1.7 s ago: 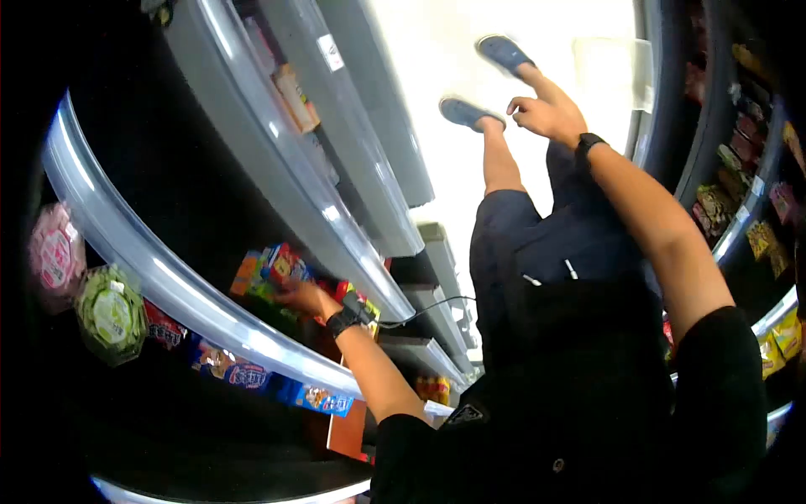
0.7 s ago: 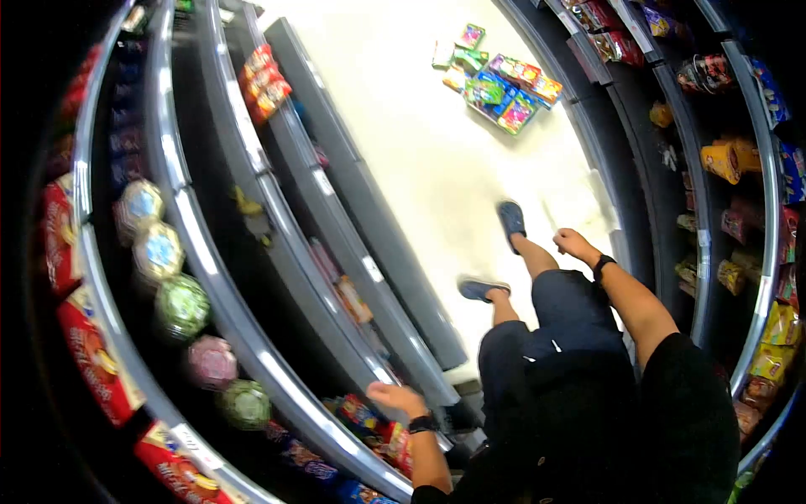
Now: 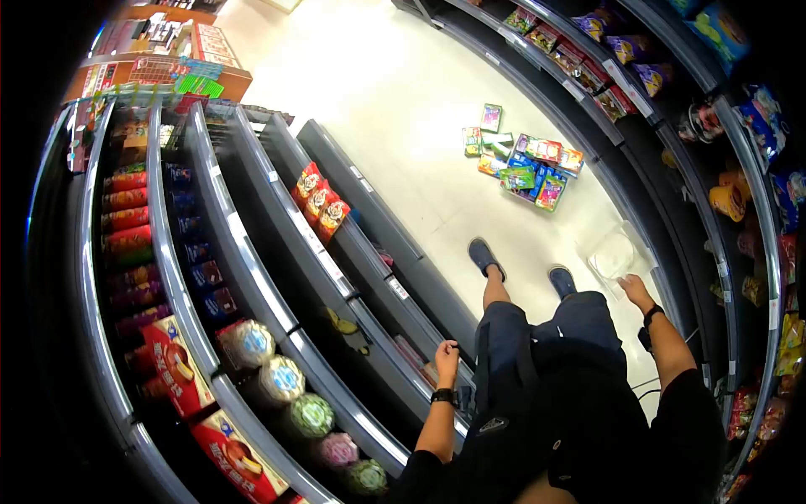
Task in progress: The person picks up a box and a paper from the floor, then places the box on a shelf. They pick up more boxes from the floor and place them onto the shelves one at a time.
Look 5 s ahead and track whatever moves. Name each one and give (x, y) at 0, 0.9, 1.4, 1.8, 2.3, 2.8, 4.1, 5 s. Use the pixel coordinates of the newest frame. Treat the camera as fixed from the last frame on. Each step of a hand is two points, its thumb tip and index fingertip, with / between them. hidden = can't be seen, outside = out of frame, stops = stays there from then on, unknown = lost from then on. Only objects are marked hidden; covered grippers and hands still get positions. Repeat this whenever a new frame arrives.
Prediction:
red and green snack box: (472, 141) (472, 141) (471, 131) (482, 124) (484, 126) (440, 117) (491, 461) (451, 460)
green and white snack box: (497, 139) (497, 139) (503, 138) (502, 135) (501, 136) (467, 116) (454, 391) (486, 377)
left hand: (455, 347)/(456, 343) (448, 150)/(447, 149) (472, 137)/(462, 134) (482, 125)/(478, 120) (485, 123)/(481, 120) (441, 108)/(441, 107) (471, 457)/(467, 453) (452, 455)/(443, 453)
right hand: (618, 279)/(625, 287) (482, 128)/(485, 127) (485, 145)/(481, 134) (484, 146)/(479, 132) (482, 143)/(479, 136) (457, 130)/(446, 121) (460, 387)/(439, 387) (461, 367)/(462, 358)

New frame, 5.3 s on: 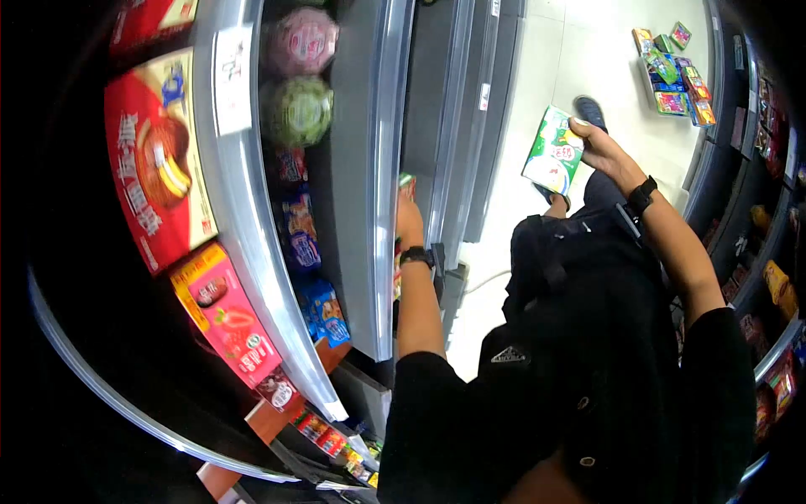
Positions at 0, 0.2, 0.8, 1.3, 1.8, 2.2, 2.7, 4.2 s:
red and green snack box: (407, 186) (408, 195) (399, 214) (395, 204) (393, 209) stops
green and white snack box: (554, 150) (552, 178) (577, 202) (579, 201) (566, 199) (558, 207) (531, 212) (489, 210)
left hand: (408, 187)/(404, 178) (401, 197)/(400, 188) (401, 215)/(386, 206) (394, 204)/(377, 200) (384, 231)/(379, 230) (457, 225)/(453, 216) (532, 253)/(501, 219) (474, 228)/(453, 206)
right hand: (570, 117)/(557, 122) (574, 146)/(560, 148) (596, 176)/(584, 172) (598, 175)/(588, 172) (582, 172)/(573, 170) (575, 178)/(567, 178) (546, 181)/(535, 186) (515, 226)/(513, 214)

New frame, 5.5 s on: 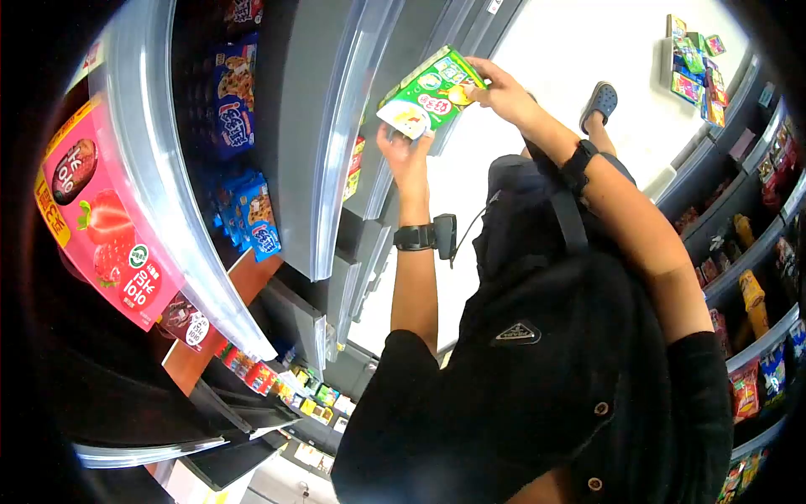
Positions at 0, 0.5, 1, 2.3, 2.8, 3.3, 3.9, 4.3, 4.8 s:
green and white snack box: (431, 93) (427, 112) (422, 124) (375, 9) (342, 17) stops
left hand: (428, 131)/(390, 118) (417, 143)/(387, 133) (402, 148)/(389, 139) (353, 23)/(322, 26) (320, 40)/(301, 46) (319, 37)/(306, 42) (516, 105)/(514, 97) (498, 113)/(494, 104) (524, 103)/(521, 96)
right hand: (461, 86)/(461, 64) (451, 103)/(445, 76) (446, 123)/(448, 103) (566, 140)/(565, 141) (622, 161)/(620, 166) (621, 165)/(619, 168) (619, 175)/(620, 168) (615, 175)/(616, 168) (613, 169)/(614, 165)

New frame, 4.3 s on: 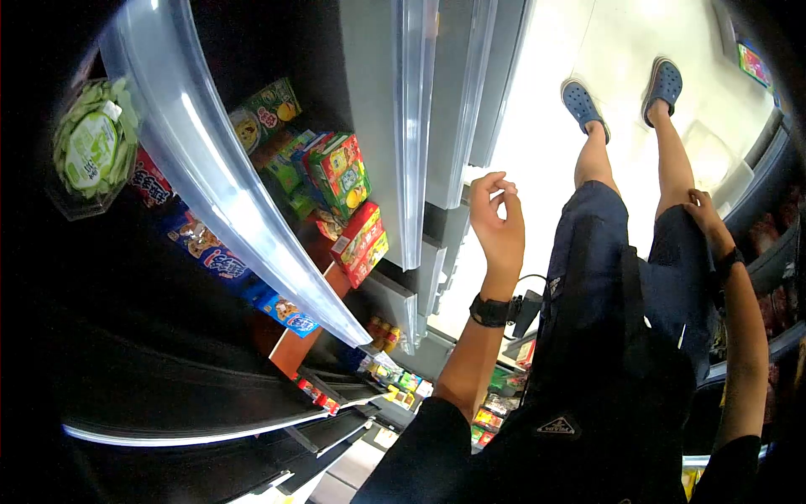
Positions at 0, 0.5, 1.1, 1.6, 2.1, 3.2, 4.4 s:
left hand: (511, 189)/(503, 174) (547, 167)/(542, 154) (696, 135)/(689, 123) unknown
right hand: (686, 204)/(689, 191) (683, 203)/(686, 192) (700, 182)/(699, 171) (752, 171)/(746, 161) unknown

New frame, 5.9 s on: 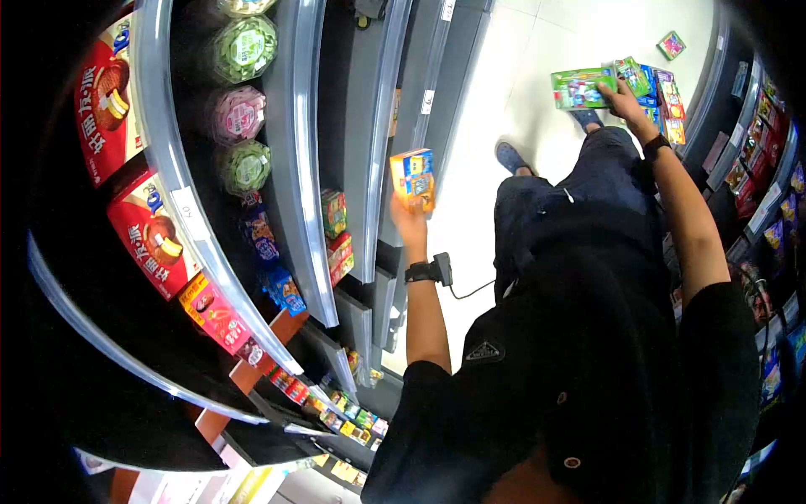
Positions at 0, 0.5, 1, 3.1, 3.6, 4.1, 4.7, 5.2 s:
orange and blue snack box: (413, 179) (347, 186) (350, 164) hidden hidden hidden (368, 194) hidden
green cartoon snack box: (583, 88) (370, 120) (340, 112) stops
left hand: (419, 199)/(401, 192) (357, 193)/(338, 185) (358, 158)/(342, 152) unknown
right hand: (596, 83)/(602, 86) (378, 111)/(394, 96) (354, 112)/(357, 101) unknown

